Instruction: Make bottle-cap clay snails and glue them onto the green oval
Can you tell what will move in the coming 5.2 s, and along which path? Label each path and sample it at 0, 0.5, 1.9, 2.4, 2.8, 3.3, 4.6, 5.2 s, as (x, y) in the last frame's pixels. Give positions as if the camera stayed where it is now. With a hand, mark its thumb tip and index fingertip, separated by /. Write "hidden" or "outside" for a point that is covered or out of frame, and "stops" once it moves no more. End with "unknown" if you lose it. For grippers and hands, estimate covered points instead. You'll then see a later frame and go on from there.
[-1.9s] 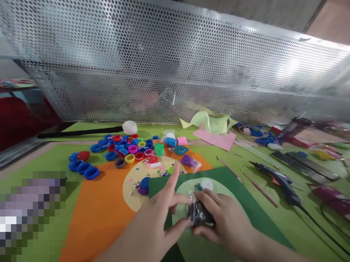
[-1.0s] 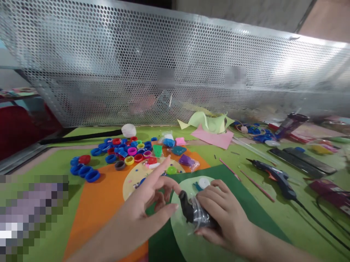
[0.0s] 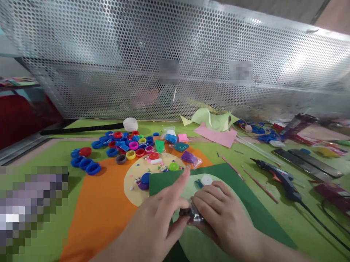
clear bag of black clay: (196, 214) (210, 201) (210, 206) (210, 202) (208, 206) (202, 217) (203, 211) (200, 219)
small lump of black clay: hidden (171, 165) (170, 182) (167, 176) (170, 197) hidden hidden hidden
left hand: (180, 211)/(188, 169) (173, 185)/(172, 155) (159, 170)/(163, 167) (176, 180)/(174, 173) (179, 188)/(185, 189) (183, 216)/(182, 222) (178, 180)/(180, 185) (179, 211)/(178, 226)
right hand: (191, 219)/(191, 206) (205, 218)/(203, 200) (213, 207)/(203, 206) (211, 208)/(202, 205) (208, 221)/(198, 206) (198, 240)/(194, 219) (200, 227)/(194, 212) (194, 239)/(192, 219)

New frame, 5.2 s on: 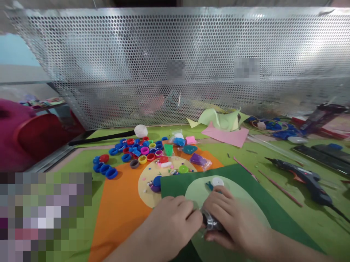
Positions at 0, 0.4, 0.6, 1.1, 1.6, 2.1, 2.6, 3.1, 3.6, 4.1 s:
clear bag of black clay: (212, 221) (218, 198) (220, 202) (220, 210) (219, 209) (216, 206) (215, 206) (213, 221) (205, 229) (214, 213)
left hand: (190, 212)/(190, 227) (171, 177)/(181, 188) (181, 180)/(188, 171) (195, 211)/(200, 207) (180, 197)/(185, 211) (188, 185)/(193, 176) (168, 170)/(157, 221) (205, 213)/(180, 254) (198, 222)/(185, 259) (206, 230)/(187, 229)
right hand: (206, 239)/(204, 220) (210, 201)/(211, 197) (215, 206)/(213, 198) (220, 231)/(211, 204) (213, 218)/(208, 202) (210, 214)/(207, 199) (211, 214)/(206, 198) (217, 237)/(203, 200) (207, 247)/(194, 213) (213, 219)/(209, 209)

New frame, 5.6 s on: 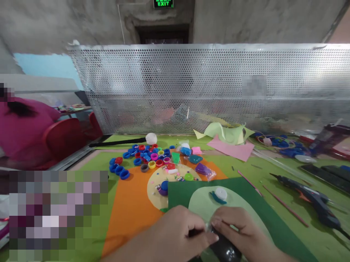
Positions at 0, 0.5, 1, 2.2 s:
clear bag of black clay: (223, 246) (230, 241) hidden (220, 160)
small lump of black clay: hidden hidden (189, 202) (179, 184)
left hand: (215, 236)/(192, 247) outside (204, 209)/(205, 201) (185, 184)/(189, 188)
right hand: (210, 218)/(218, 240) (216, 245)/(219, 251) unknown

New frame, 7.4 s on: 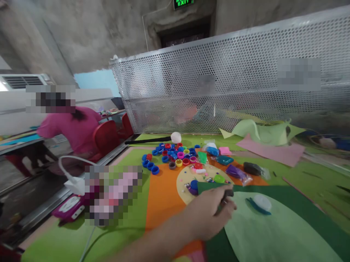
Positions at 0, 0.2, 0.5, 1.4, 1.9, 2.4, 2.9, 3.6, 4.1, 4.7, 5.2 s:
small lump of black clay: (227, 194) (225, 187) (223, 192) (225, 190) (231, 189) (229, 197) (230, 198) (232, 195) (233, 197) (231, 208) (227, 194)
left hand: (232, 203)/(234, 186) (230, 197)/(236, 191) (234, 199)/(233, 208) (249, 207)/(239, 202) (244, 198)/(243, 206) (244, 202)/(245, 215) (250, 213)/(243, 218) (247, 203)/(252, 220) (253, 207)/(252, 222) (237, 191)/(246, 218) (224, 178)/(220, 217)

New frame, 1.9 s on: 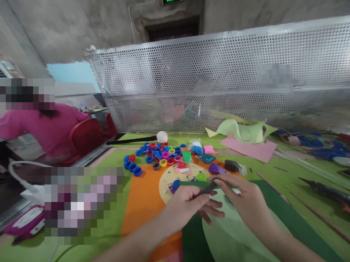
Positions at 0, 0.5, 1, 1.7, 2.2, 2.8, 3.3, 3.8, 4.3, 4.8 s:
small lump of black clay: (208, 189) (207, 197) (207, 198) (209, 195) (209, 197) (205, 209) (203, 195) (208, 200) (206, 199) (210, 196)
left hand: (218, 197)/(219, 204) (219, 201)/(220, 213) (223, 212)/(218, 216) (220, 203)/(225, 218) (225, 206)/(225, 220) (210, 192)/(219, 218) (199, 179)/(196, 218) (221, 209)/(210, 223) (218, 203)/(215, 219) (220, 201)/(219, 212)
right hand: (217, 182)/(211, 183) (212, 188)/(209, 195) (205, 200)/(195, 196) (210, 187)/(202, 197) (206, 194)/(198, 201) (198, 219)/(193, 196) (215, 182)/(212, 181) (203, 201)/(194, 193) (210, 194)/(201, 177) (213, 184)/(202, 176)

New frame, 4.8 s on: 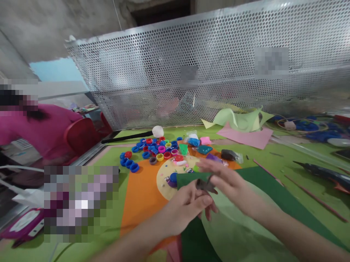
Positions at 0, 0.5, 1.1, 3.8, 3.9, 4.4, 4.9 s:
small lump of black clay: (205, 186) (202, 182) (204, 186) hidden (211, 189) hidden hidden
left hand: (214, 190)/(214, 200) (219, 199)/(217, 199) (221, 202)/(221, 205) (254, 230)/(237, 172) (229, 196)/(224, 163) (225, 188)/(237, 166) (276, 196)/(236, 161)
right hand: (207, 174)/(197, 167) (207, 176)/(196, 167) (207, 174)/(196, 165) (212, 180)/(198, 167) (215, 180)/(198, 166) (243, 156)/(229, 137) (274, 166)/(247, 135)

